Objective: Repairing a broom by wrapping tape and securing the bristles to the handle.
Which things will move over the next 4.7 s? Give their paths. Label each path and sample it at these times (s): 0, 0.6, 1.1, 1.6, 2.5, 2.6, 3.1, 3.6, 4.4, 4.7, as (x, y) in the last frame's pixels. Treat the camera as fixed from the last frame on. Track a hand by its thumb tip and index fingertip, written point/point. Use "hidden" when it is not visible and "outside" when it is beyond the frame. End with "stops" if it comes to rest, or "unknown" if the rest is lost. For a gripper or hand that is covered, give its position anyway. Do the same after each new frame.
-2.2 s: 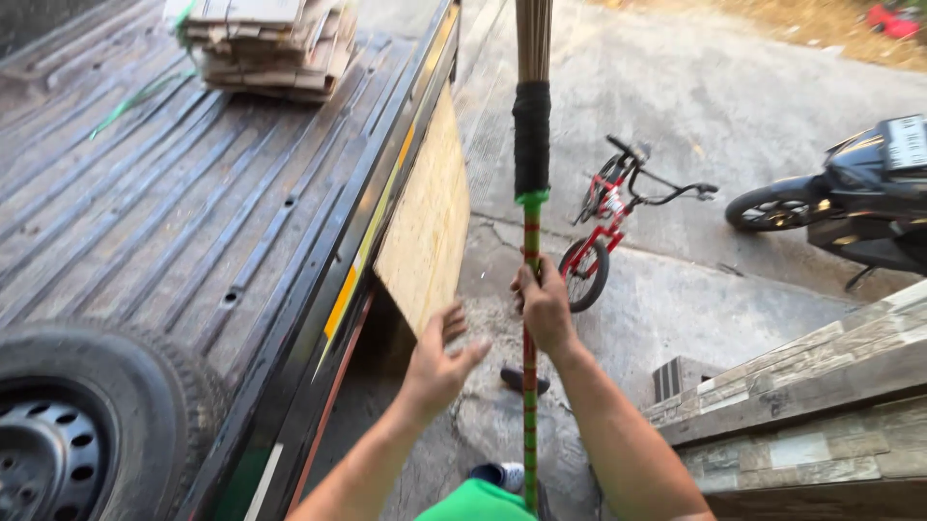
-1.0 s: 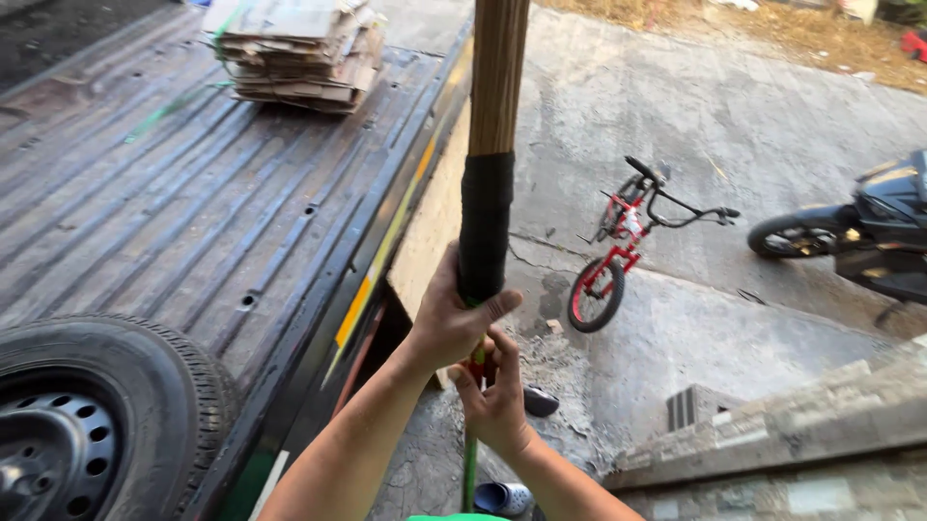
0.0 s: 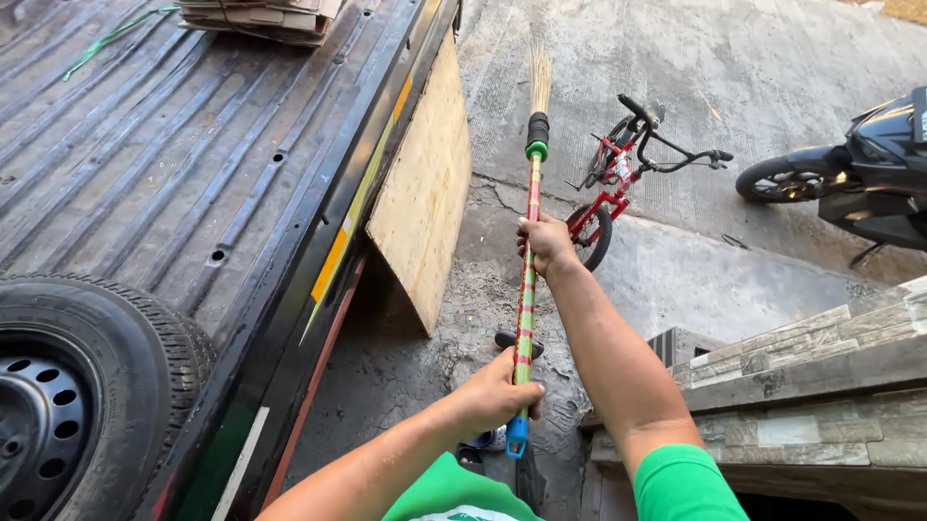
stick broom with red and green striped handle: (533, 195) (533, 191) (541, 178) (571, 156) (438, 348) (440, 354) (440, 340) (419, 349) (432, 348) (439, 348)
left hand: (543, 392)/(539, 368) (560, 410)/(547, 390) (541, 399)/(556, 347) unknown
right hand: (518, 219)/(520, 221) (519, 228)/(520, 224) (533, 238)/(532, 227) (540, 300)/(551, 283) (440, 377)/(442, 344) (438, 377)/(449, 339) (433, 367)/(458, 319) (441, 374)/(446, 334) (445, 366)/(454, 339) (452, 368)/(462, 345)

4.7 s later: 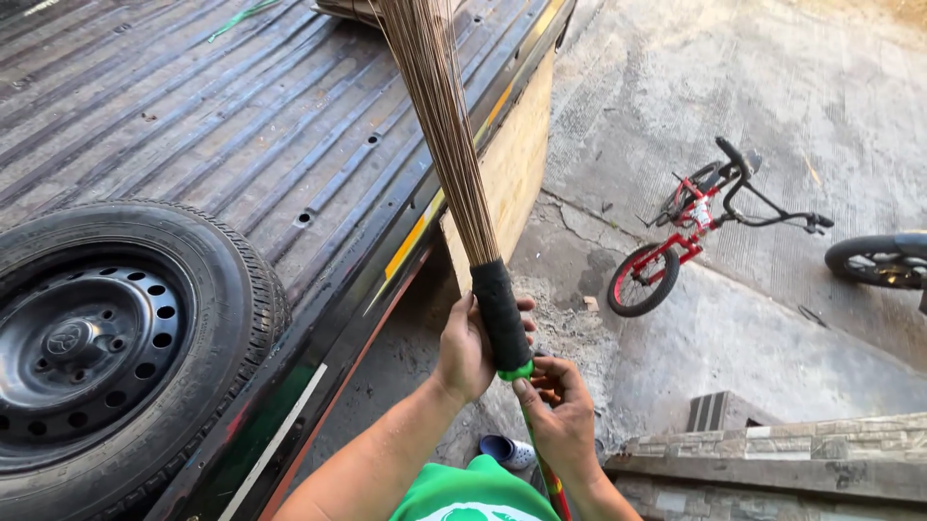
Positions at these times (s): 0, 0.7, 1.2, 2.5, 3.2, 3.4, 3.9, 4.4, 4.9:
stick broom with red and green striped handle: (513, 360) (522, 370) (538, 383) outside (554, 499) (589, 520) (553, 466) (581, 326) (589, 329)
left hand: (466, 288)/(520, 294) (514, 322)/(530, 302) (550, 386)/(546, 367) (510, 403)/(508, 407) (533, 409)/(531, 411) (522, 407)/(522, 410) (544, 446)/(548, 426) (708, 439)/(717, 416) (674, 336)/(655, 322)
right hand: (519, 384)/(532, 365) (587, 303)/(601, 260) (683, 128)/(662, 113) outside outside outside outside (601, 372)/(586, 364) (539, 368)/(543, 367)

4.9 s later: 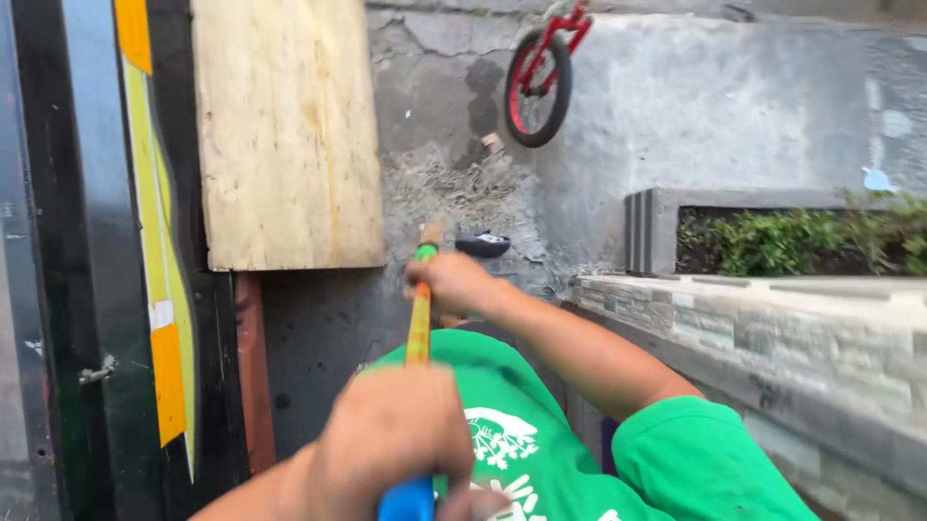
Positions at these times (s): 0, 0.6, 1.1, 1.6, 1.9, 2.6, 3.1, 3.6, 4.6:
stick broom with red and green striped handle: (423, 289) (484, 194) (490, 175) (529, 179) (558, 181) (827, 100) (598, 180) (303, 284) (304, 356)
left hand: (496, 481)/(456, 463) (524, 432)/(520, 415) (528, 404)/(519, 385) (545, 376)/(524, 360) (604, 426)/(586, 402) (527, 429)/(577, 411) (487, 298)/(466, 181) outside (234, 288)/(155, 198)
right hand: (410, 299)/(418, 286) (477, 241)/(472, 228) (472, 223)/(474, 211) (510, 225)/(510, 211) (537, 226)/(541, 211) (758, 160)/(741, 151) (482, 115)/(469, 114) (432, 288)/(429, 272) (276, 312)/(260, 226)

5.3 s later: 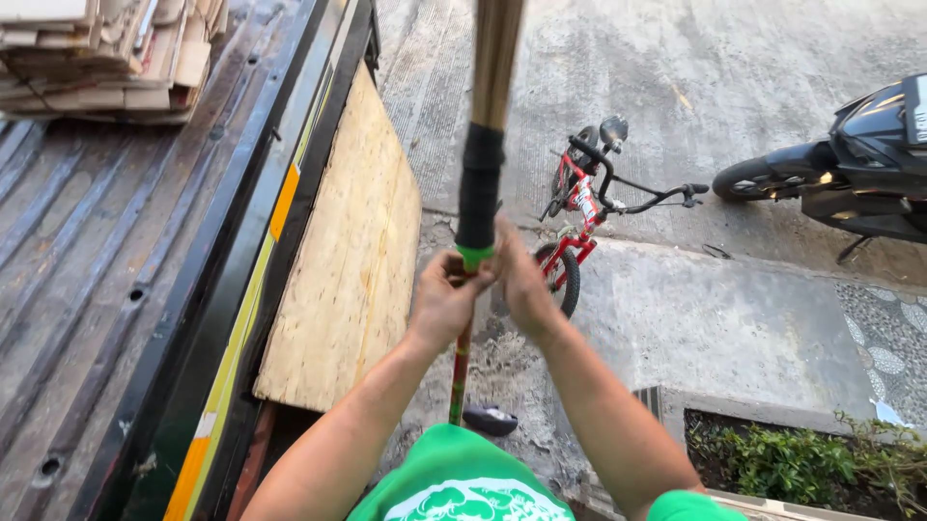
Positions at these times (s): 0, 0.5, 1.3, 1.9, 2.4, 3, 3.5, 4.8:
stick broom with red and green striped handle: (474, 255) (469, 156) (487, 214) (463, 236) (505, 334) (503, 373) (506, 354) (498, 388)
left hand: (490, 277)/(479, 269) (500, 215)/(477, 194) (463, 185)/(489, 172) (422, 190)/(449, 183) (518, 311)/(511, 267) (514, 308)/(514, 274) (528, 312)/(523, 282) (519, 322)/(525, 279)
right hand: (508, 240)/(477, 234) (502, 334)/(492, 338) (528, 392)/(510, 409) (501, 406)/(483, 404) (492, 388)/(492, 360) (497, 423)/(473, 412) (483, 390)/(490, 369) (526, 351)/(552, 320)

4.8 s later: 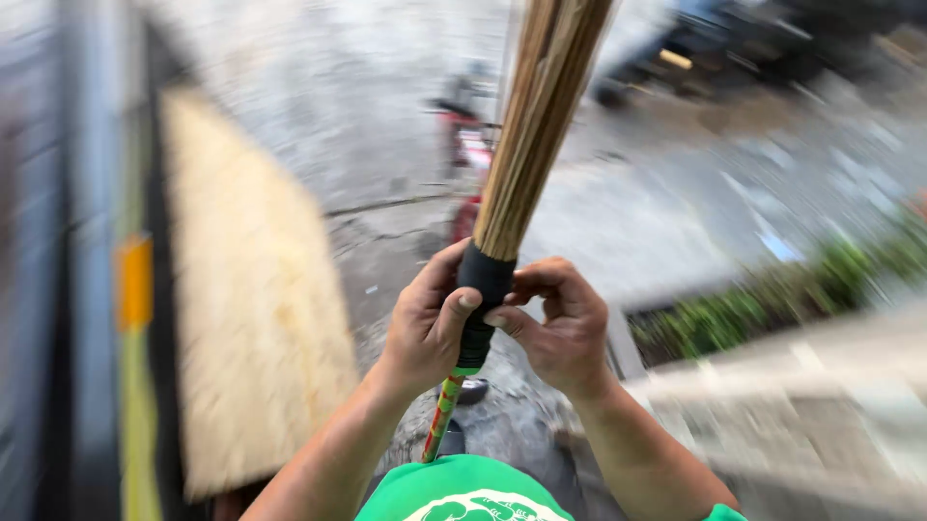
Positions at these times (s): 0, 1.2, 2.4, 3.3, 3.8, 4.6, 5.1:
stick broom with red and green striped handle: (469, 359) outside hidden outside outside outside outside
right hand: (492, 315)/(512, 278) outside outside outside outside outside outside

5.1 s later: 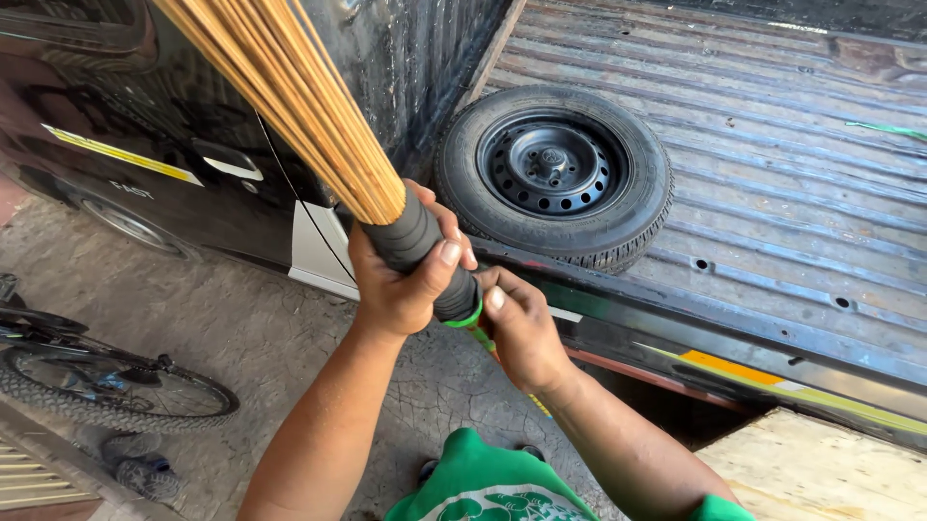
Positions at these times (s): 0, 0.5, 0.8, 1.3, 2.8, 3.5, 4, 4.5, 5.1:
stick broom with red and green striped handle: (458, 307) (455, 286) (454, 291) (455, 293) (462, 297) (471, 308) (468, 301) (475, 305) (484, 317)
left hand: (454, 243)/(429, 196) (460, 232)/(455, 221) (464, 240)/(465, 245) (452, 235)/(459, 246) (460, 283)/(454, 261) (452, 265)/(462, 256) (439, 249)/(460, 256) (460, 255)/(467, 258) (482, 263)/(484, 258)
right hand: (481, 299)/(468, 293) (475, 267)/(463, 279) (477, 278)/(464, 272) (469, 301)/(477, 272) (480, 309)/(487, 315) (488, 290)/(484, 303) (481, 298)/(478, 301) (481, 322)/(486, 316) (476, 363)/(486, 322)

